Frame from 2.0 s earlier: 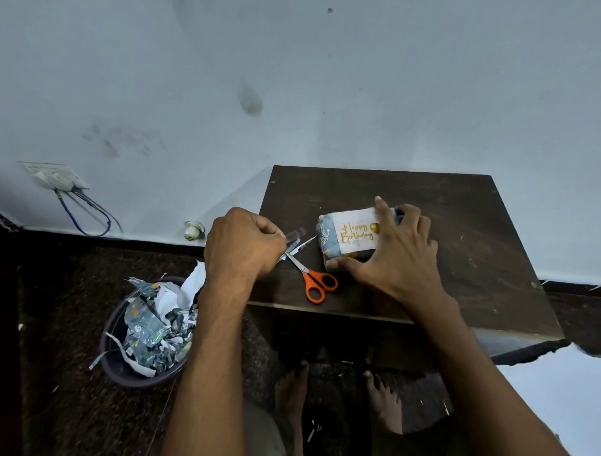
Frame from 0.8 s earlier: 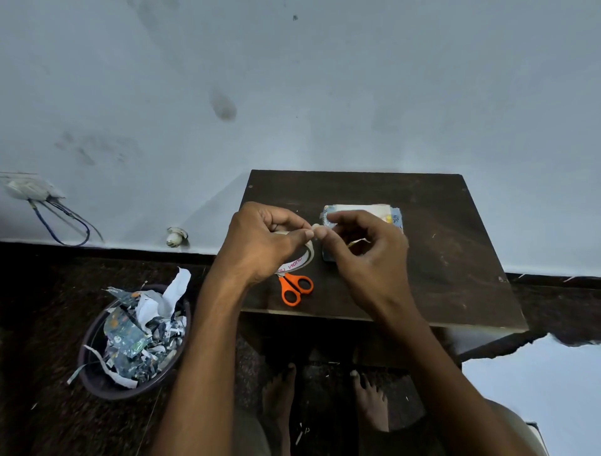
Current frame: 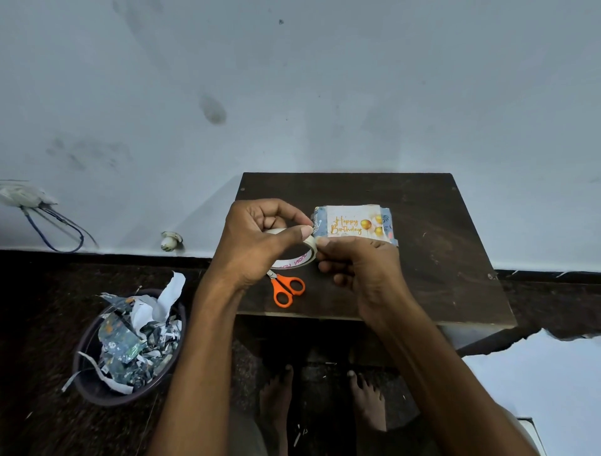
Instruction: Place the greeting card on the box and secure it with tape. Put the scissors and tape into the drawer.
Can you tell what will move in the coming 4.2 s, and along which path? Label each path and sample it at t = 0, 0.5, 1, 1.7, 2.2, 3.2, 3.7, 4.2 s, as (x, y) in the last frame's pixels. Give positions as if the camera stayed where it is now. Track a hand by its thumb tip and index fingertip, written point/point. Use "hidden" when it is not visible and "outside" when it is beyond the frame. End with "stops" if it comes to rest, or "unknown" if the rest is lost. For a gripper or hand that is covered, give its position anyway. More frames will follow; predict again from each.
roll of clear tape: (292, 248) (320, 248) (438, 227) (433, 263) (435, 266) (434, 265) (436, 268) (499, 294)
orange-handled scissors: (282, 283) (282, 283) (297, 285) (294, 270) (291, 258) (437, 265) (436, 268) (510, 298)
left hand: (309, 227)/(308, 225) (329, 217)/(332, 215) (300, 242)/(281, 239) (302, 290)/(257, 269) (287, 269)/(292, 256) (431, 295)/(429, 261) (438, 310)/(406, 257) (469, 376)/(475, 358)
right hand: (318, 243)/(320, 246) (350, 248)/(341, 242) (437, 252)/(446, 248) (415, 284)/(417, 282) (417, 285)/(418, 282) (436, 262)/(453, 256) (417, 269)/(457, 264) (483, 293)/(496, 286)

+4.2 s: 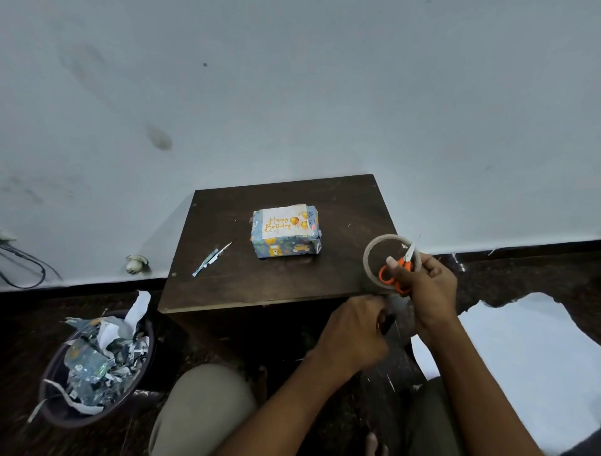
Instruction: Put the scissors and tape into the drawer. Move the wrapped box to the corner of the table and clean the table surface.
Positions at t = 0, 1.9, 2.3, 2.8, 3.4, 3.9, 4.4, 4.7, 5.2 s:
wrapped gift box with birthday card: (285, 230) (285, 230) (285, 230) (285, 230) (285, 230) (285, 230) (285, 230) (294, 222) (310, 208)
roll of clear tape: (391, 261) (337, 307) (344, 305) (354, 302) hidden hidden hidden hidden hidden
orange-handled scissors: (403, 264) (347, 305) (351, 305) (356, 304) hidden hidden hidden hidden hidden
dark wooden cabinet door: (282, 329) (277, 382) (278, 381) (289, 369) (284, 334) (279, 330) (288, 326) (288, 326) hidden
left hand: (379, 330)/(386, 317) (389, 399)/(400, 394) (384, 392)/(384, 373) (390, 389)/(391, 379) (375, 360)/(379, 324) (357, 323)/(363, 304) (282, 266)/(254, 229) (290, 256)/(264, 221) (300, 252)/(283, 213)
right hand: (385, 264)/(395, 257) (356, 309)/(364, 309) (345, 297)/(356, 307) (376, 336)/(376, 341) (401, 315)/(412, 298) (395, 303)/(416, 270) (325, 252)/(332, 238) (301, 237)/(323, 207) (307, 223)/(336, 188)

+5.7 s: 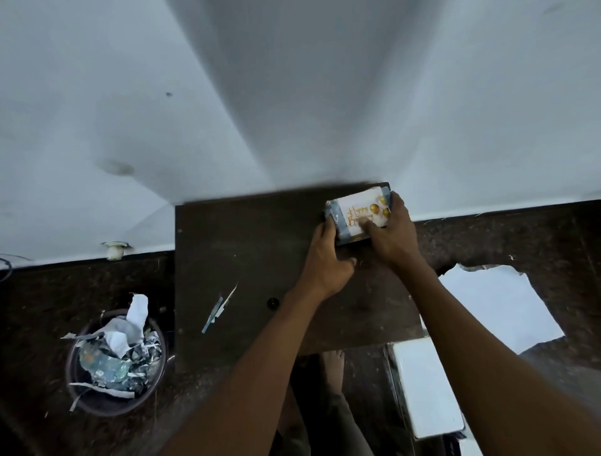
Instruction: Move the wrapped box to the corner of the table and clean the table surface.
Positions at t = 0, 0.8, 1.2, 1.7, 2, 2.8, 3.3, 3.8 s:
thin wrapping paper scraps: (218, 309) (218, 309) (218, 309) (225, 304) (227, 304) hidden hidden (91, 367)
left hand: (353, 262)/(331, 217) (350, 261)/(324, 213) (246, 308)/(226, 280) (219, 320)/(219, 311) (221, 312)/(218, 311) (151, 338)/(146, 335) (103, 376)/(91, 365) (97, 380)/(92, 358)
right hand: (360, 219)/(386, 197) (364, 218)/(408, 194) (302, 282)/(299, 259) (245, 297)/(243, 274) (228, 304)/(224, 289) (151, 332)/(137, 333) (101, 366)/(89, 370) (82, 378)/(84, 369)

